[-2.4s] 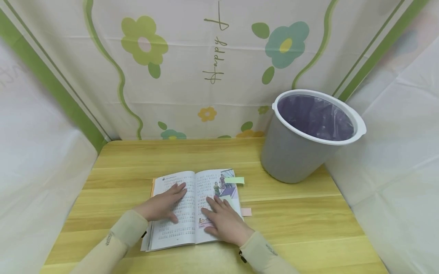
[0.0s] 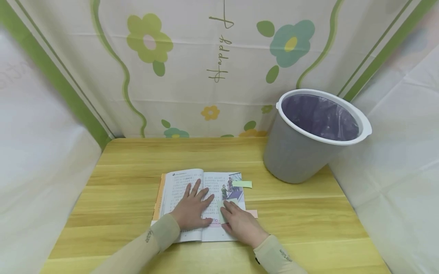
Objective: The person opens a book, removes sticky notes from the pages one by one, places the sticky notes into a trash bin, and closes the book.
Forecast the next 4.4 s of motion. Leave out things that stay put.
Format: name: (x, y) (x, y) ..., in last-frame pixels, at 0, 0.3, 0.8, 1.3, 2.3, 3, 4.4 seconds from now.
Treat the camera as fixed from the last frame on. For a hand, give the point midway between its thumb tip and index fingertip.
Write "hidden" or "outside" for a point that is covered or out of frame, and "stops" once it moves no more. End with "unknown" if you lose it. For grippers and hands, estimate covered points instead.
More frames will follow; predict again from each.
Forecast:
right hand: (221, 218) (221, 220) (220, 217) (224, 215) (225, 213) (225, 211) (227, 208)

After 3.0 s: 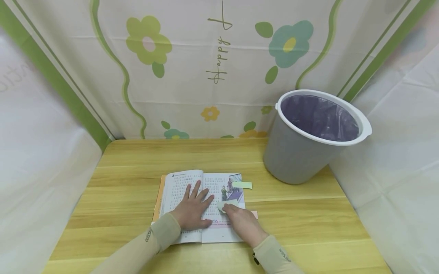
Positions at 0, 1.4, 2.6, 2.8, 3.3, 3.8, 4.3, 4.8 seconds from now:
square pale green sticky note: (228, 205) (228, 204) (234, 198) (234, 197) (235, 193) (241, 188) (258, 166) (306, 137)
right hand: (225, 212) (226, 209) (230, 202) (231, 201) (236, 196) (242, 191) (266, 172) (308, 136)

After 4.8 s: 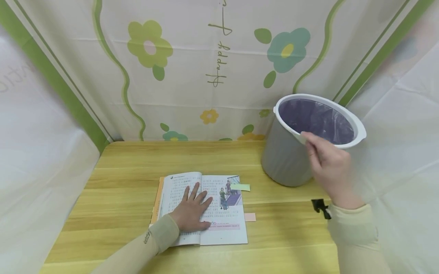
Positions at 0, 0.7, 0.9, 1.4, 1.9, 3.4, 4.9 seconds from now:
square pale green sticky note: (303, 139) (321, 109) (320, 107) (312, 113) (307, 121) hidden hidden
right hand: (306, 139) (332, 109) (330, 108) (321, 115) (315, 121) (302, 123) (244, 190)

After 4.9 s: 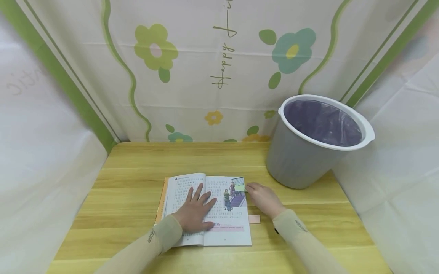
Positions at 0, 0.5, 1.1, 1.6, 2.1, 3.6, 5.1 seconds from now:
right hand: (248, 191) (244, 191) (243, 191) (242, 192) (241, 192) (239, 191) (242, 186)

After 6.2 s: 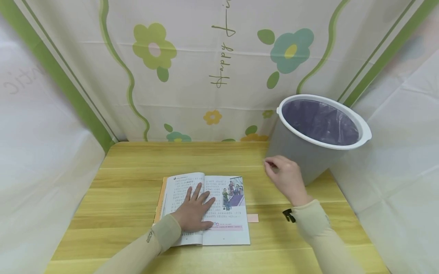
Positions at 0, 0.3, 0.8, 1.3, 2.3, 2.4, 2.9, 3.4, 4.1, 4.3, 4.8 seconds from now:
narrow green sticky tab: (265, 161) (290, 142) (320, 113) (321, 105) hidden hidden hidden hidden hidden hidden hidden
right hand: (267, 163) (294, 144) (328, 114) (329, 107) (316, 123) (316, 123) (305, 126) (263, 185) (243, 201) (243, 198) (240, 189)

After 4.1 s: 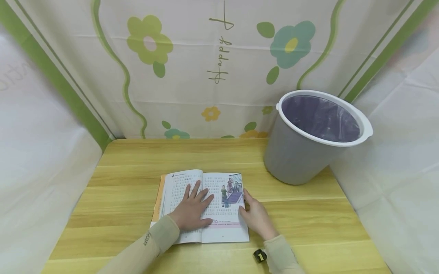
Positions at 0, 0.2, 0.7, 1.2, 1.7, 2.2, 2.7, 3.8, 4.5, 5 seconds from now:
right hand: (242, 199) (242, 196) (239, 186) (234, 179) (233, 172) (238, 179) (241, 163) (225, 189) (200, 211) (189, 235)

